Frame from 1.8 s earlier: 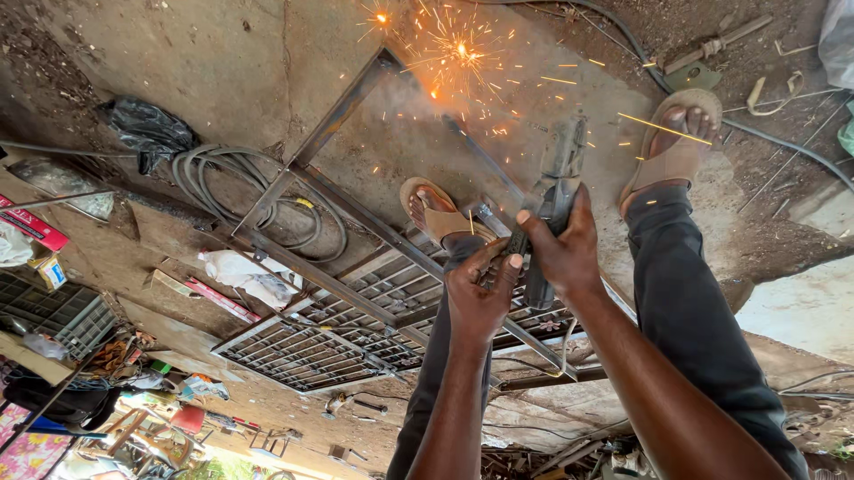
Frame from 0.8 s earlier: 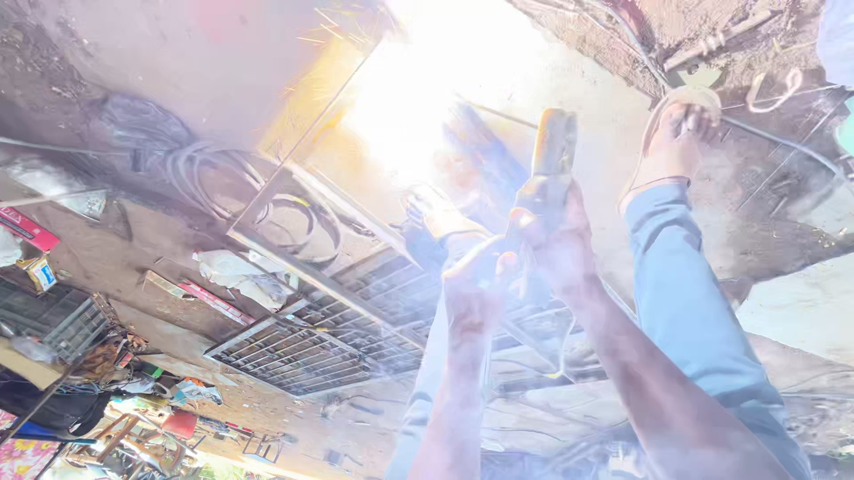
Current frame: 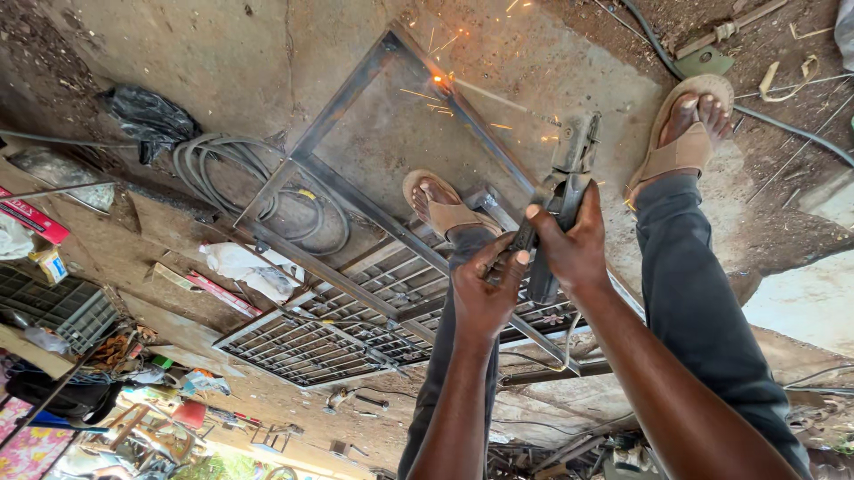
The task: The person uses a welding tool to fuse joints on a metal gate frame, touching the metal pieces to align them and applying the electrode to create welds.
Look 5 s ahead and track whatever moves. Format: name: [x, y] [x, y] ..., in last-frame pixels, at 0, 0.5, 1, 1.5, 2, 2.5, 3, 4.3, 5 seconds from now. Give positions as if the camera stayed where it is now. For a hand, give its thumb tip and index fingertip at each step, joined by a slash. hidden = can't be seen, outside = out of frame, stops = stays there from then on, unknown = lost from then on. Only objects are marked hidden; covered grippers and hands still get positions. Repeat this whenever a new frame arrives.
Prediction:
welding electrode holder with rod and cable: [562, 200] [557, 198] [558, 200] [557, 199] [554, 200] [553, 200] [550, 201] [542, 207] [553, 207]
left hand: [523, 254]/[513, 233] [524, 255]/[513, 235] [525, 255]/[513, 236] [524, 254]/[513, 234] [522, 256]/[510, 235] [520, 255]/[509, 236] [518, 254]/[507, 234] [513, 259]/[505, 240] [508, 261]/[503, 244]
right hand: [531, 208]/[557, 184] [528, 209]/[551, 187] [530, 211]/[549, 191] [528, 210]/[549, 190] [524, 210]/[546, 186] [524, 211]/[544, 189] [521, 212]/[540, 187] [515, 218]/[536, 196] [509, 222]/[547, 189]

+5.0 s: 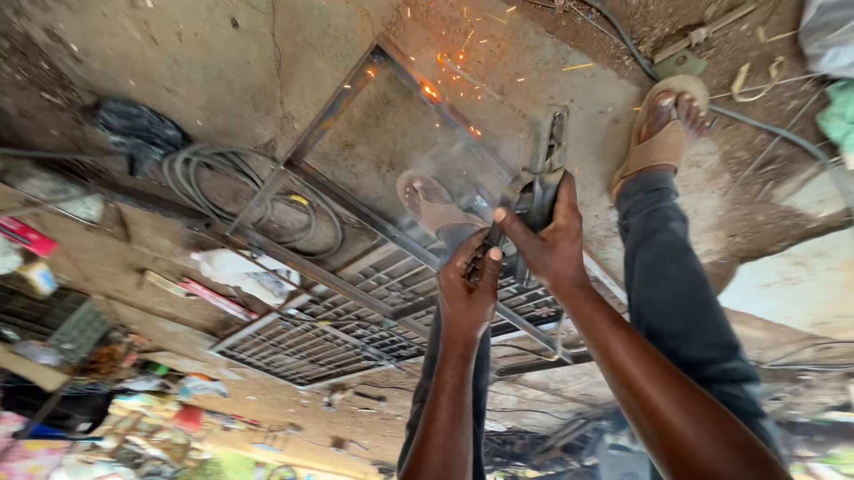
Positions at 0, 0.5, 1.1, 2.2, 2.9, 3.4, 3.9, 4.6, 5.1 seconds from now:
welding electrode holder with rod and cable: [540, 195] [452, 246] [466, 232] [472, 221] [470, 222] [461, 226] [455, 219] [457, 210] [451, 211]
left hand: [497, 249]/[492, 232] [455, 263]/[476, 252] [498, 243]/[505, 226] [507, 235]/[516, 221] [502, 232]/[515, 216] [495, 236]/[498, 220] [479, 233]/[484, 219] [469, 234]/[479, 223] [470, 232]/[484, 225]
right hand: [498, 211]/[534, 177] [438, 283]/[447, 230] [446, 266]/[444, 222] [453, 257]/[450, 217] [447, 258]/[447, 215] [441, 264]/[438, 218] [434, 254]/[436, 211] [449, 241]/[452, 205] [438, 246]/[436, 205]

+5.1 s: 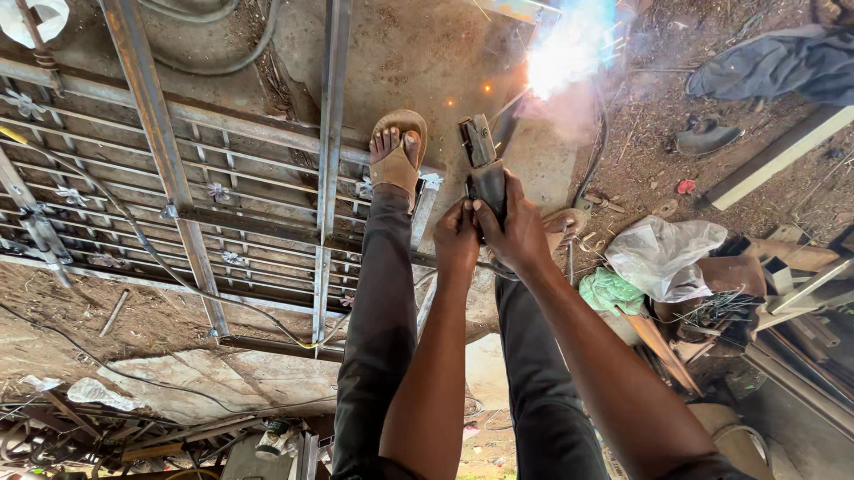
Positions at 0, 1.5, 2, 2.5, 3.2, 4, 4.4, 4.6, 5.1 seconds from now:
welding electrode holder with rod and cable: [486, 177] [484, 178] [570, 183] [465, 196] [496, 177] [540, 167] [539, 160] [529, 163] [526, 162]
left hand: [468, 204]/[477, 205] [466, 204]/[474, 199] [553, 195]/[545, 177] [470, 225]/[475, 210] [489, 216]/[499, 205] [507, 205]/[508, 195] [515, 202]/[519, 194] [508, 201]/[515, 193] [504, 203]/[511, 193]
right hand: [479, 203]/[502, 166] [478, 203]/[501, 168] [589, 174]/[574, 167] [470, 221]/[487, 181] [496, 199]/[516, 174] [526, 179]/[534, 168] [533, 178]/[544, 164] [521, 180]/[536, 169] [518, 179]/[536, 168]

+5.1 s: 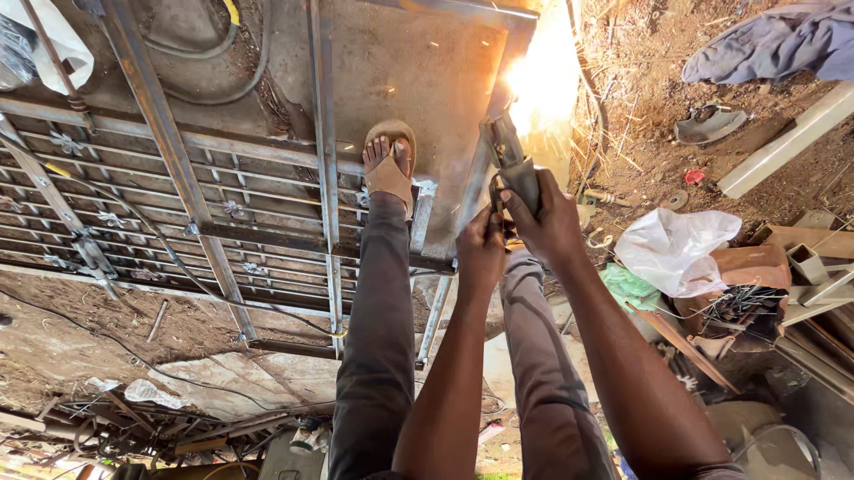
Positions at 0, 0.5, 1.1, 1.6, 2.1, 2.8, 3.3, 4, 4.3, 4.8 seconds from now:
welding electrode holder with rod and cable: [515, 173] [510, 173] [508, 180] [508, 181] [535, 219] [617, 238] [576, 262] [385, 415] outside [375, 447]
left hand: [496, 214]/[504, 204] [493, 215]/[499, 202] [491, 216]/[500, 208] [491, 215]/[497, 200] [512, 246]/[512, 230] [584, 296]/[577, 269] [535, 326]/[526, 301] [367, 454]/[367, 439] outside [363, 475]/[361, 471]
right hand: [505, 192]/[525, 180] [501, 193]/[520, 183] [498, 197]/[518, 175] [502, 200]/[522, 182] [515, 237]/[541, 209] [580, 256]/[594, 240] [533, 296]/[547, 275] [404, 428]/[409, 406] [447, 403]/[459, 375] [484, 409]/[495, 390]

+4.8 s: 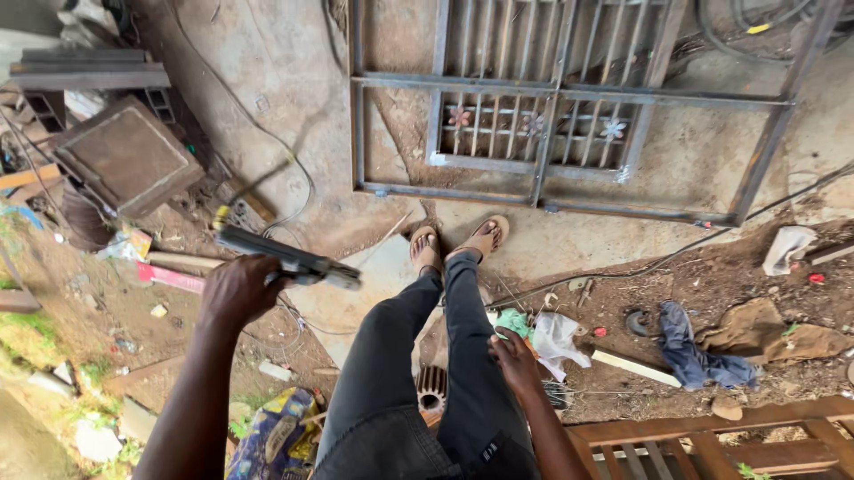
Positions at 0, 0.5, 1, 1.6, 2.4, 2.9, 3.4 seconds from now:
welding electrode holder with rod and cable: [287, 259] [200, 7] outside outside outside stops
left hand: [288, 280]/[278, 271] [143, 1]/outside outside outside [305, 42]/[297, 40] [296, 151]/[293, 152] [296, 45]/[300, 54]
right hand: [496, 340]/[496, 331] [554, 296]/[551, 298] [564, 243]/[567, 239] [435, 266]/[457, 254] [400, 243]/[416, 232] [581, 100]/[596, 95] [616, 65]/[631, 83]

